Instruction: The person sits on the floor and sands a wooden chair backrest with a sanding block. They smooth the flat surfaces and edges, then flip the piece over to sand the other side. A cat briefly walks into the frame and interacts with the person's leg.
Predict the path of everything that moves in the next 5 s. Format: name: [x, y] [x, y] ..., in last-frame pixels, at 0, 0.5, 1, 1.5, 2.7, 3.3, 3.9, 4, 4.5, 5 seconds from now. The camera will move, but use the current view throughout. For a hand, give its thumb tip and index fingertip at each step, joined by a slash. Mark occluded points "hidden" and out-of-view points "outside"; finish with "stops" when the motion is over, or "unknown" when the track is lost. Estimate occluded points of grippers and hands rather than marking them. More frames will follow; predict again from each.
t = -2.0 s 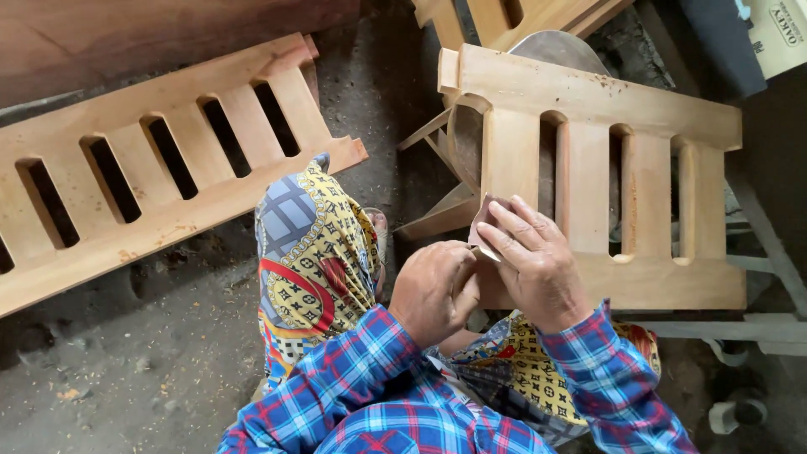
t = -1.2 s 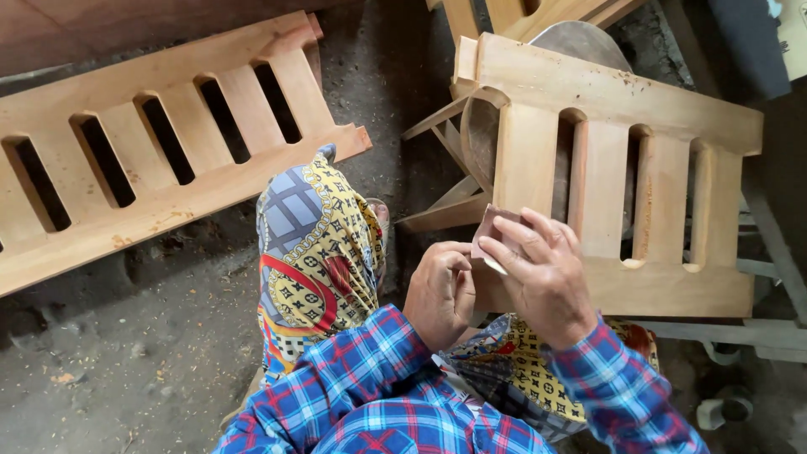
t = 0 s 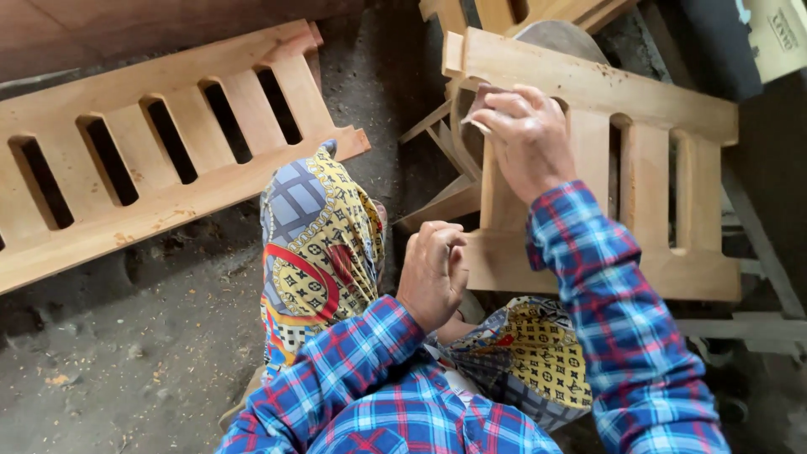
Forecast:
folded brown sandpaper pad: [487, 110] [484, 192] [488, 175] [487, 120] [587, 192] [564, 232] [562, 207] [563, 229] [568, 132] [594, 227]
left hand: [461, 253]/[463, 243] [464, 256]/[468, 248] [466, 257]/[467, 251] [462, 259]/[465, 252] [527, 305]/[541, 268] [518, 290]/[535, 270] [514, 283]/[532, 269] [516, 285]/[534, 270] [511, 281]/[530, 267] [516, 288]/[534, 273]
right hand: [485, 129]/[476, 121] [486, 203]/[472, 201] [487, 189]/[477, 190] [494, 130]/[487, 130] [575, 204]/[569, 190] [564, 249]/[550, 238] [562, 216]/[549, 208] [566, 250]/[549, 238] [559, 147]/[554, 144] [583, 248]/[582, 231]

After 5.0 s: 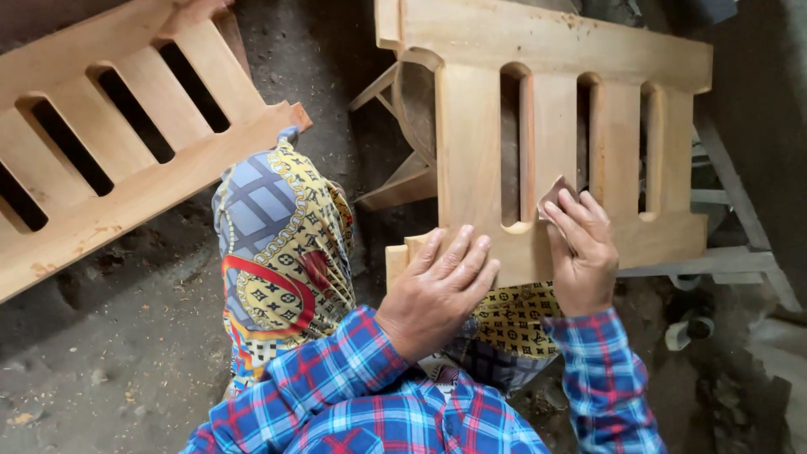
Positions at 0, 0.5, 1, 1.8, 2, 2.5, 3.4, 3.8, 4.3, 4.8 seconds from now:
short slatted wooden chair backrest: [559, 143] [557, 143] [554, 140] [559, 137] [559, 135] [560, 144] [568, 153] [568, 153] [574, 155] [568, 150]
folded brown sandpaper pad: [559, 202] [563, 103] [552, 129] [480, 172] [463, 77] [482, 222] [505, 248] [499, 180] [462, 192] [468, 208]
left hand: [479, 283]/[496, 266] [477, 291]/[495, 270] [475, 286]/[497, 263] [503, 299]/[476, 294] [491, 295]/[467, 291] [493, 300]/[472, 301] [498, 258]/[488, 180] [483, 188]/[531, 159] [483, 216]/[504, 194] [484, 239]/[514, 215]
right hand: [549, 224]/[546, 206] [552, 127]/[550, 109] [542, 151]/[537, 136] [476, 192]/[463, 170] [458, 104]/[452, 86] [473, 247]/[466, 223] [535, 234]/[528, 207] [524, 251]/[556, 213] [469, 308]/[514, 234] [471, 299]/[511, 242]

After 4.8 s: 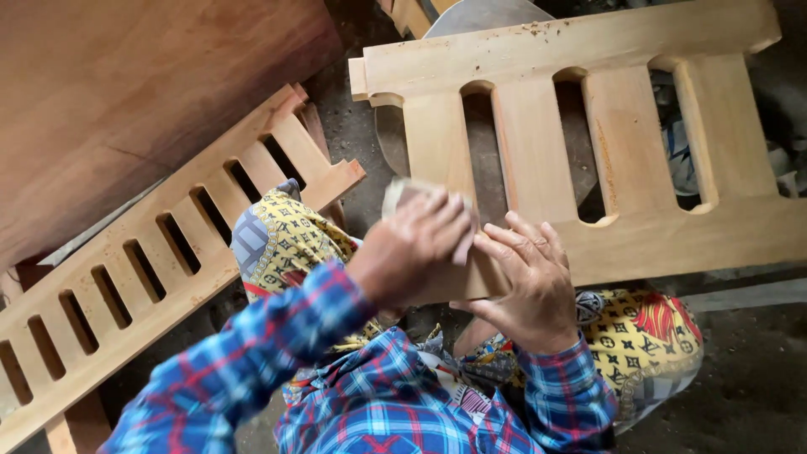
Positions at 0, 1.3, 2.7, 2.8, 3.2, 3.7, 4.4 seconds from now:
folded brown sandpaper pad: [429, 214] [434, 202] [458, 136] [455, 138] [456, 150] [449, 226] [448, 218]
left hand: [452, 242]/[476, 216] [455, 230]/[474, 211] [475, 169]/[467, 169] [468, 173]/[475, 163] [464, 158]/[480, 173] [473, 265]/[485, 239] [471, 252]/[487, 225]
right hand: [453, 303]/[473, 242] [458, 297]/[485, 250] [465, 304]/[502, 268] [464, 308]/[500, 269] [462, 304]/[498, 266] [462, 297]/[487, 264] [463, 293]/[487, 256]

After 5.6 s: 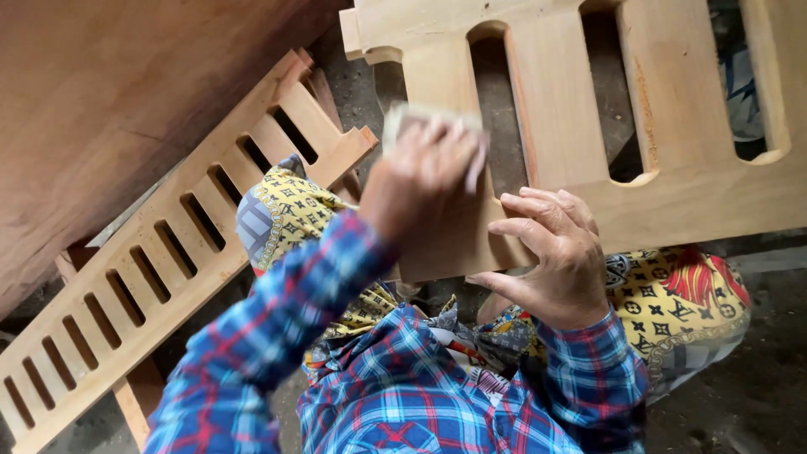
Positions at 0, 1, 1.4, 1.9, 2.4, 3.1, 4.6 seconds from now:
folded brown sandpaper pad: [436, 144] [439, 199] [449, 112] [433, 67] [440, 103] [454, 111] [405, 166]
left hand: [459, 152]/[474, 137] [479, 215]/[475, 208] [468, 126]/[486, 115] [436, 88]/[470, 69] [449, 113]/[474, 110] [481, 107]/[476, 114] [434, 202]/[438, 161]
right hand: [467, 274]/[496, 230] [468, 273]/[507, 232] [472, 280]/[511, 223] [471, 286]/[513, 227] [469, 280]/[506, 244] [474, 281]/[507, 236] [640, 161]/[690, 114]

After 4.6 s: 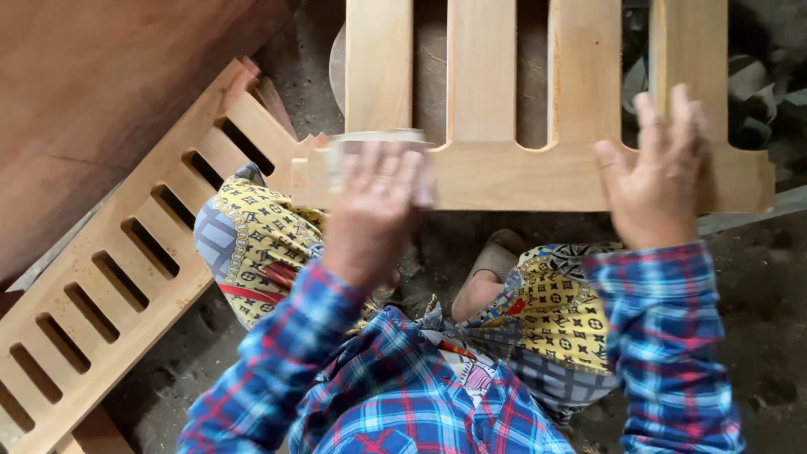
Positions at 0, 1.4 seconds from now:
short slatted wooden chair backrest: [536, 73] [490, 84]
folded brown sandpaper pad: [381, 164] [507, 166]
left hand: [414, 198]/[414, 156] [495, 235]/[503, 180]
right hand: [603, 143]/[642, 96] [457, 243]/[468, 164]

